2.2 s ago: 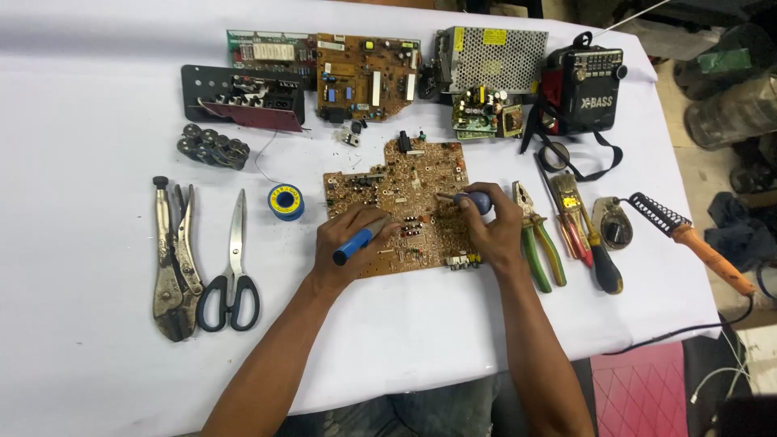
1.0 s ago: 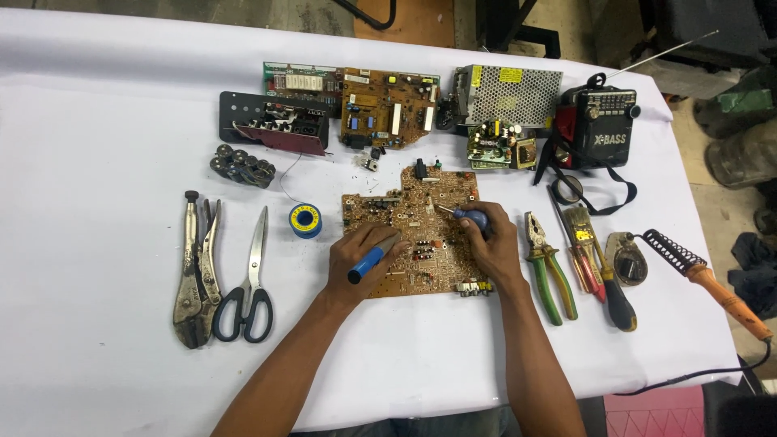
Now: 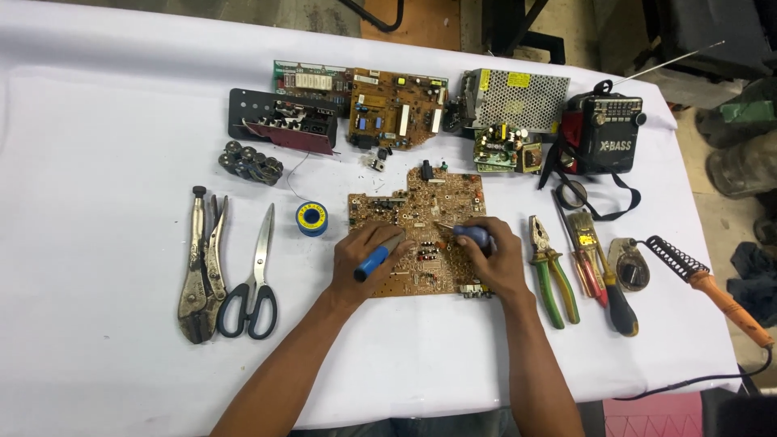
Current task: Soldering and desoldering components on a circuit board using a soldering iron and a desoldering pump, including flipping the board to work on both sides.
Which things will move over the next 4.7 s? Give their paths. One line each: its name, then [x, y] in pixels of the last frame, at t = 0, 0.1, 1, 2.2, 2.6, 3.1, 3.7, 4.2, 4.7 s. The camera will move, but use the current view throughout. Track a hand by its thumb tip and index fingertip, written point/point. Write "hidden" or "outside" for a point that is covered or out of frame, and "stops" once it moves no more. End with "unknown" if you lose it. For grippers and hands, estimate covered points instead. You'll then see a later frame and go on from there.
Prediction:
small blue-handled screwdriver: [467, 233] [467, 236] [480, 228] [488, 222] [482, 226] [473, 227] [493, 218] [484, 222] [482, 219]
right hand: [459, 239]/[465, 224] [460, 235]/[461, 227] [468, 227]/[474, 220] [478, 222]/[483, 213] [476, 225]/[478, 214] [464, 233]/[467, 218] [488, 219]/[491, 209] [478, 223]/[483, 212] [476, 221]/[482, 209]

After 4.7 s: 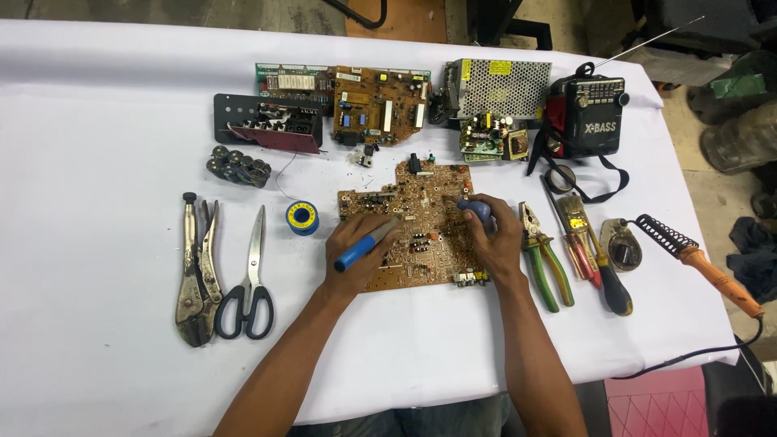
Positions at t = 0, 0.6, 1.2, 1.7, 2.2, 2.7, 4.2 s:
small blue-handled screwdriver: [471, 209] [486, 214] [475, 218] [464, 220] [454, 226] [466, 218] [445, 231]
right hand: [466, 212]/[471, 199] [479, 212]/[481, 205] [468, 218]/[470, 210] [456, 222]/[459, 211] [445, 232]/[446, 218] [458, 222]/[463, 210] [436, 238]/[438, 223]

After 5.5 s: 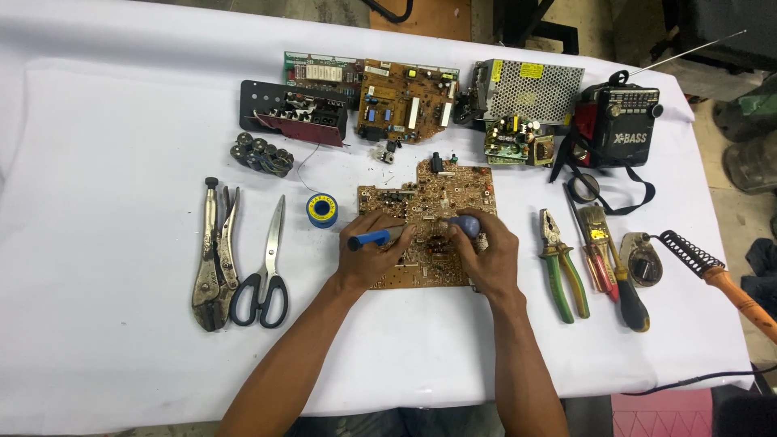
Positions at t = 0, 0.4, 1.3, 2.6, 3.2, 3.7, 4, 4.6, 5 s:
blue and silver desoldering pump: [379, 237] [379, 240] [390, 247] [390, 247] [388, 248] [384, 242] [380, 234] [377, 222] [378, 212]
small blue-handled screwdriver: [460, 225] [461, 229] [480, 216] [467, 225] [459, 233] [455, 208] [456, 210] [461, 198] [464, 197]
left hand: [412, 226]/[404, 229] [417, 227]/[411, 225] [428, 240]/[425, 229] [423, 236]/[420, 229] [422, 234]/[418, 225] [415, 226]/[411, 220] [412, 220]/[406, 212] [412, 209]/[407, 201] [415, 206]/[409, 195]
right hand: [454, 228]/[462, 211] [451, 232]/[459, 218] [469, 217]/[481, 203] [457, 228]/[464, 215] [447, 238]/[454, 223] [444, 213]/[454, 198] [446, 214]/[454, 200] [453, 201]/[456, 189] [457, 198]/[458, 190]

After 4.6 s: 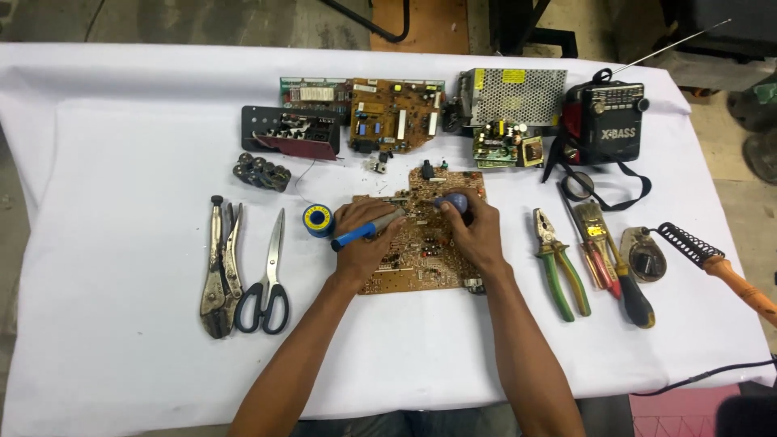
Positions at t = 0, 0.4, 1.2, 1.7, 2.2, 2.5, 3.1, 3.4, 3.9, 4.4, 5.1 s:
small blue-handled screwdriver: [449, 203] [452, 201] [455, 201] [460, 200] [458, 200] [449, 201] [465, 196] [467, 199] [470, 203] [451, 211] [447, 214]
right hand: [441, 205]/[445, 195] [445, 202]/[446, 195] [447, 203]/[451, 193] [452, 201]/[455, 193] [449, 201]/[451, 192] [441, 209]/[445, 191] [459, 198]/[464, 188] [461, 201]/[464, 193] [463, 204]/[468, 194] [440, 213]/[447, 199] [438, 218]/[441, 205]

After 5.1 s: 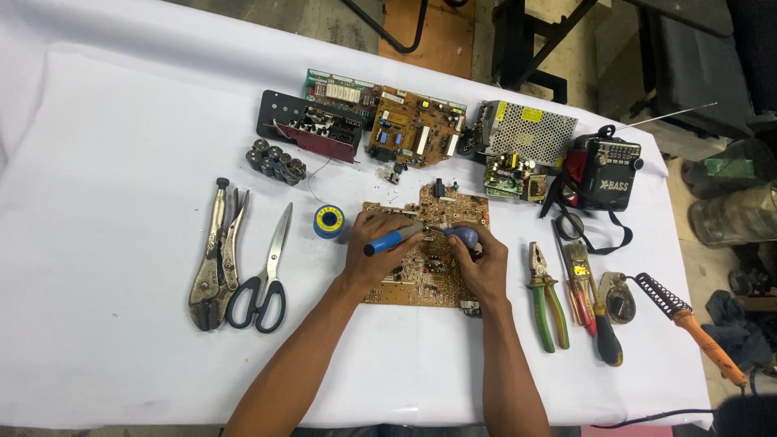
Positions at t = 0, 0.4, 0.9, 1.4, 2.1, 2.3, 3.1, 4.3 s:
blue and silver desoldering pump: [393, 239] [397, 238] [393, 229] [395, 229] [413, 246] [413, 250] [400, 239] [347, 274]
small blue-handled screwdriver: [459, 234] [471, 230] [463, 231] [465, 232] [469, 232] [466, 230] [465, 234] [450, 268]
left hand: [422, 231]/[414, 224] [424, 234]/[422, 221] [423, 233]/[413, 220] [423, 231]/[416, 220] [438, 240]/[435, 230] [441, 243]/[438, 235] [430, 240]/[427, 229] [383, 272]/[379, 258]
right hand: [449, 237]/[454, 224] [463, 233]/[466, 222] [453, 234]/[456, 223] [458, 232]/[459, 226] [458, 232]/[461, 223] [457, 231]/[463, 220] [455, 236]/[462, 228] [444, 275]/[439, 259]

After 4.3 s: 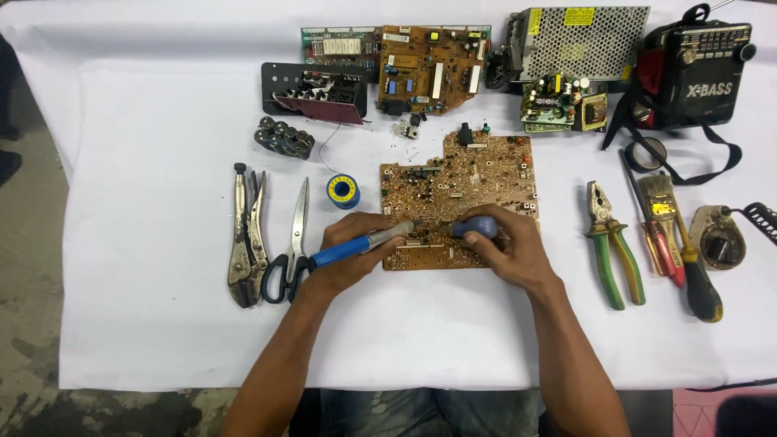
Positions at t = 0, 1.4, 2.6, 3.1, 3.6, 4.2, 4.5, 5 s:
small blue-handled screwdriver: [474, 226] [450, 241] [440, 228] [454, 237] stops
left hand: [399, 238]/[393, 224] [392, 239]/[388, 228] [392, 239]/[386, 226] [398, 244]/[392, 232] [402, 254]/[396, 241] [402, 251]/[397, 240] [394, 248]/[388, 236] [393, 244]/[387, 233]
right hand: [466, 235]/[463, 217] [439, 253]/[438, 236] [428, 237]/[429, 221] [443, 243]/[445, 228] [441, 241]/[443, 227] [441, 240]/[442, 225] stops

